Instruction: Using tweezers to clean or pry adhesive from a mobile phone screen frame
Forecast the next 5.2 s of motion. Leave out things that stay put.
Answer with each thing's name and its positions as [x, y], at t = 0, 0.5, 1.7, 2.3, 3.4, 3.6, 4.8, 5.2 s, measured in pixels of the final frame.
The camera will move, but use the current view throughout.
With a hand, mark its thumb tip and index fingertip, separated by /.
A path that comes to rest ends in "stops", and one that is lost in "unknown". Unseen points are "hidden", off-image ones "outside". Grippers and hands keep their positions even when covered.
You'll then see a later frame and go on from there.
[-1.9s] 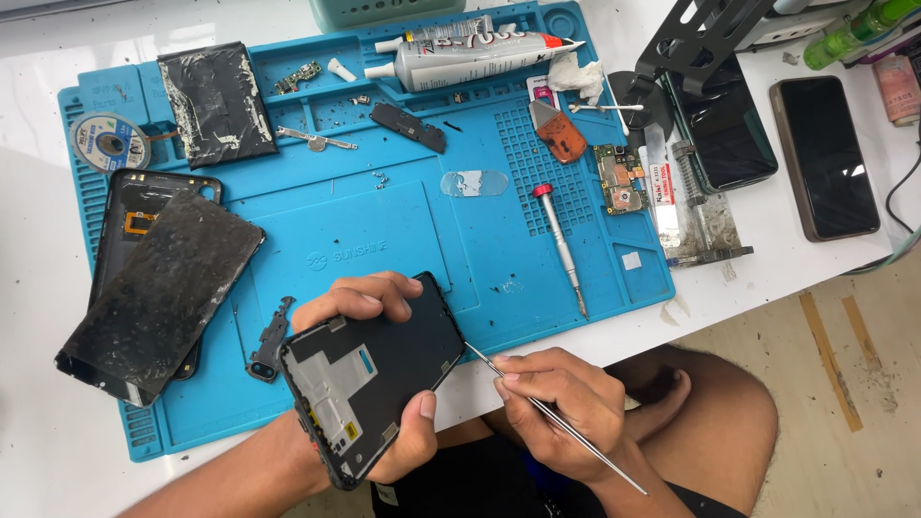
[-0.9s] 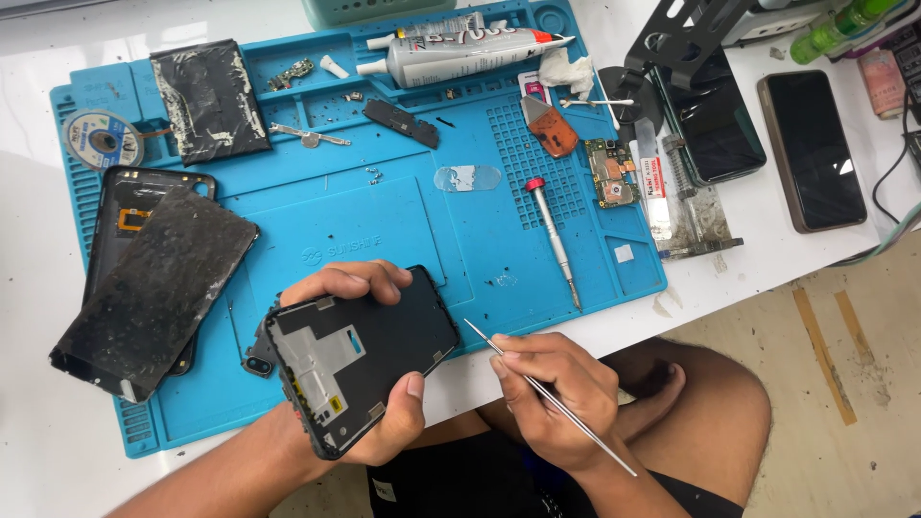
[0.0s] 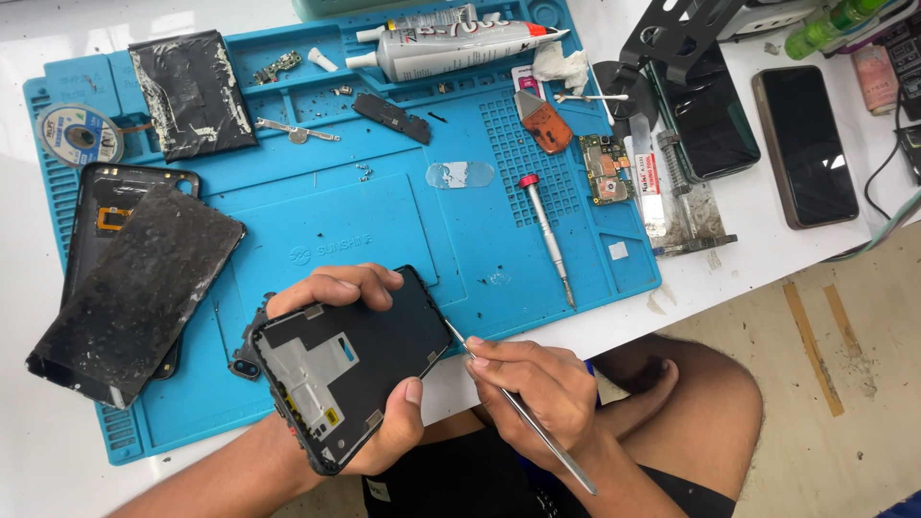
black phone screen frame: [353, 367] [342, 397] [355, 405] [338, 383] [358, 349] stops
metal tweezers: [521, 409] [593, 395] [537, 390] [588, 464] [553, 368] [542, 367] [518, 363] [525, 349]
left hand: [404, 381]/[348, 293] [389, 425]/[339, 325] [381, 443]/[370, 329] [354, 420]/[336, 299] [383, 363]/[353, 274] [380, 357]/[354, 271] stops
right hand: [471, 368]/[475, 365] [556, 363]/[553, 358] [509, 368]/[515, 401] [572, 475]/[580, 483] [516, 348]/[528, 347] [507, 350]/[519, 349] [489, 338]/[495, 337] [489, 329]/[500, 328]

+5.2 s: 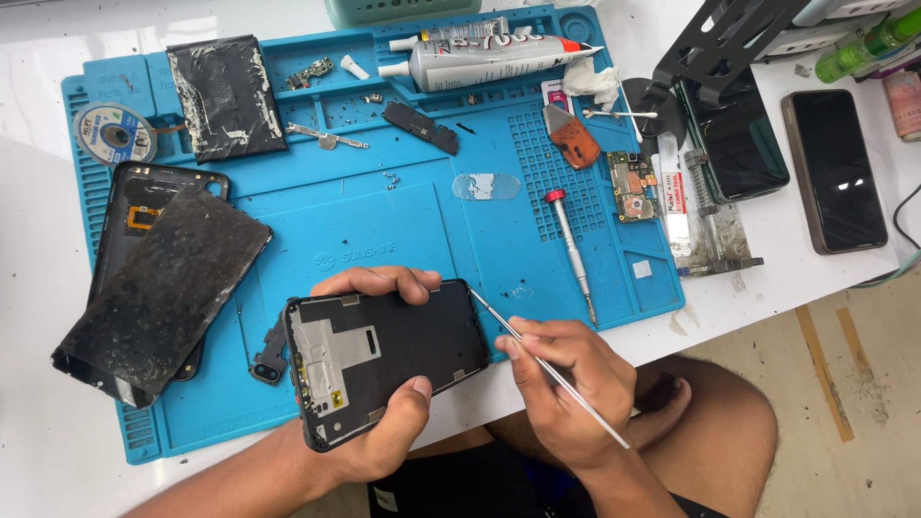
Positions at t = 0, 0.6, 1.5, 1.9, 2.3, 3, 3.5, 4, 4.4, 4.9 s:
metal tweezers: [550, 368] [569, 370] [613, 362] [575, 377] [575, 381] [544, 382] [564, 389] [547, 391] [542, 381] [543, 372]
right hand: [513, 346]/[525, 346] [529, 345]/[546, 346] [575, 339]/[587, 340] [536, 356]/[548, 355] [536, 357]/[548, 359] [514, 357]/[523, 358] [530, 366]/[542, 368] [510, 365]/[522, 368] [508, 351]/[518, 353] [507, 347]/[519, 343]

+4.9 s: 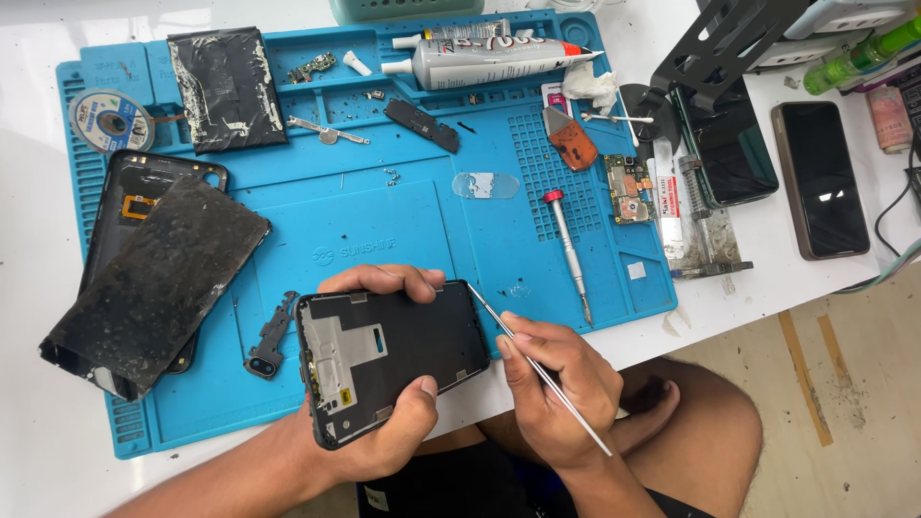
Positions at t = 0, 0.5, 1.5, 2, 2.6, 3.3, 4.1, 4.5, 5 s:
black phone screen frame: [391, 360] [378, 347] [395, 395] [400, 399] [395, 396] [379, 393] [362, 352] [360, 320] [362, 327]
metal tweezers: [540, 370] [567, 372] [534, 353] [543, 348] [553, 367] [588, 375] [605, 400] [700, 414] [817, 466]
left hand: [422, 374]/[396, 287] [402, 361]/[383, 279] [436, 440]/[421, 327] [440, 440]/[434, 329] [410, 453]/[424, 333] [399, 437]/[413, 320] [366, 369]/[366, 253] [371, 329]/[360, 238] [342, 338]/[308, 209]
right hand: [504, 344]/[516, 341] [539, 351]/[555, 346] [490, 360]/[492, 341] [512, 344]/[521, 380] [518, 354]/[526, 394] [552, 356]/[548, 370] [610, 423]/[592, 425] [705, 372]/[676, 387] [881, 436]/[811, 439]

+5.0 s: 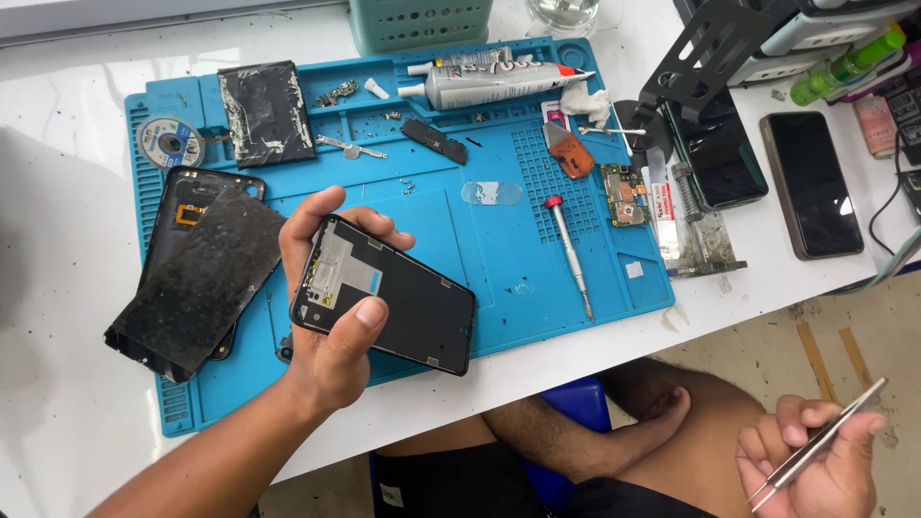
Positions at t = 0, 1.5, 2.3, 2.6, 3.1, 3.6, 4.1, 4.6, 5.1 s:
black phone screen frame: [384, 296] [398, 309] [396, 300] [396, 300] [386, 321] [384, 321] [397, 309] [394, 338] [390, 342]
metal tweezers: [816, 446] [553, 382] [540, 376] [539, 375] [520, 374] [522, 388] [521, 394] stops
left hand: [369, 300]/[339, 199] [402, 316]/[358, 234] [394, 297]/[354, 226] [381, 278]/[349, 219] [363, 264]/[367, 210] [363, 290]/[371, 215] [373, 267]/[378, 196] [396, 360]/[393, 249] [397, 365]/[396, 260]
right hand: [875, 414]/[810, 421] [519, 358]/[527, 355] [512, 350]/[513, 345] [512, 353]/[515, 348] [535, 386]/[520, 366] [508, 388]/[509, 386] stops

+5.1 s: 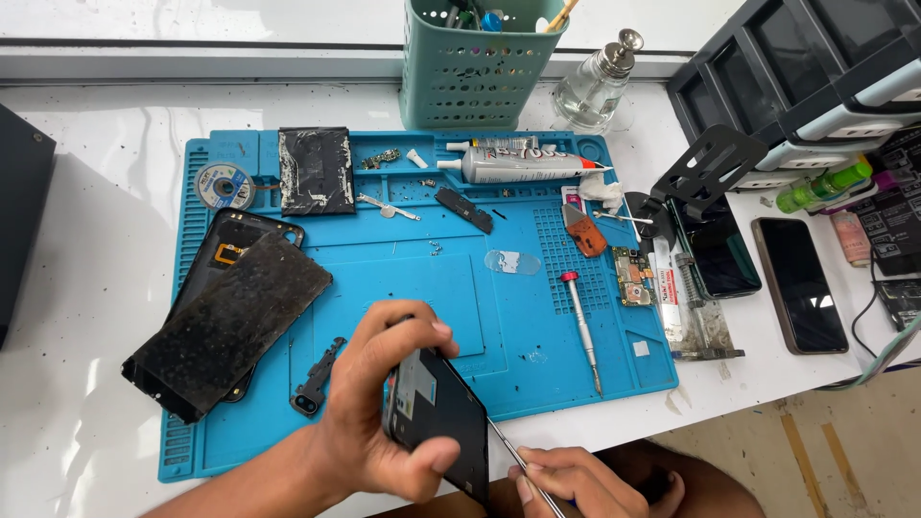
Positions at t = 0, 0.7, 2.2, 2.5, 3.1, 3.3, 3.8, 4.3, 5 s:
black phone screen frame: [439, 419] [430, 378] [439, 381] [431, 371] [418, 357] [415, 355] [415, 361] [418, 367] [419, 372]
metal tweezers: [532, 478] [537, 489] [544, 514] [542, 509] [532, 506] [530, 503] [559, 487] [568, 496] [573, 496]
left hand: [449, 443]/[445, 337] [424, 347]/[406, 260] [444, 392]/[426, 312] [433, 350]/[415, 279] [402, 335]/[400, 266] [400, 333]/[400, 265] [397, 345]/[389, 275] [404, 357]/[395, 289] [405, 362]/[396, 296]
right hand: [522, 470]/[522, 474] [520, 464]/[515, 479] [517, 480]/[516, 477] [516, 467]/[516, 474] [508, 472]/[512, 477] [506, 471]/[510, 473] [526, 463]/[532, 464] [534, 469]/[542, 473] [538, 474]/[544, 474]

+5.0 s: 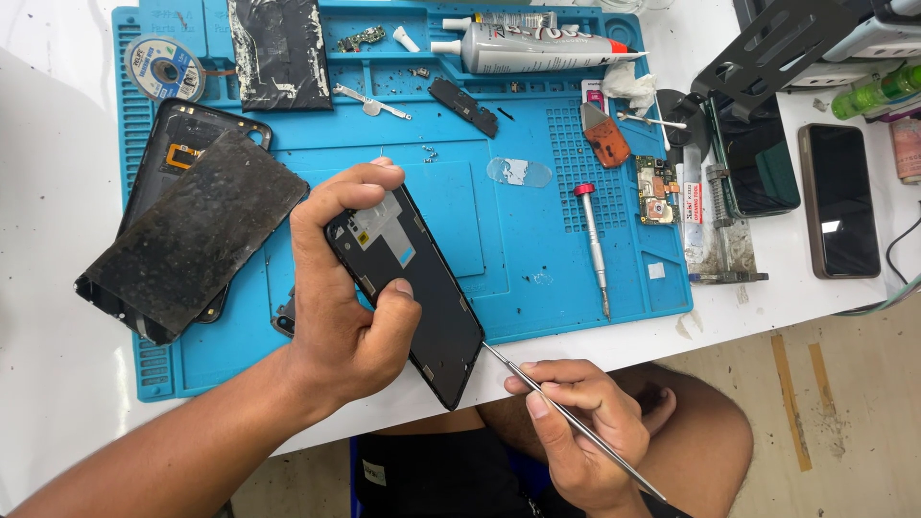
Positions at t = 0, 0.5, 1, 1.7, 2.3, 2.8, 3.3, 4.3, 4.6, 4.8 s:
metal tweezers: [574, 420] [569, 418] [548, 419] [561, 405] [578, 421] [544, 423] [538, 429] [532, 434] [541, 431] [550, 434]
left hand: [392, 281]/[377, 201] [394, 276]/[376, 198] [384, 275]/[370, 191] [387, 274]/[375, 190] [405, 307]/[384, 242] [399, 284]/[375, 205] [381, 256]/[362, 174] [410, 258]/[381, 175] [388, 264]/[383, 186] [387, 266]/[385, 191]
right hand: [539, 398]/[545, 398] [531, 388]/[537, 397] [517, 392]/[528, 400] [526, 379]/[536, 382] [541, 387]/[547, 395] [519, 389]/[525, 403] [513, 393]/[523, 399] [508, 401]/[518, 417] [515, 406]/[526, 413] [515, 403]/[528, 407]

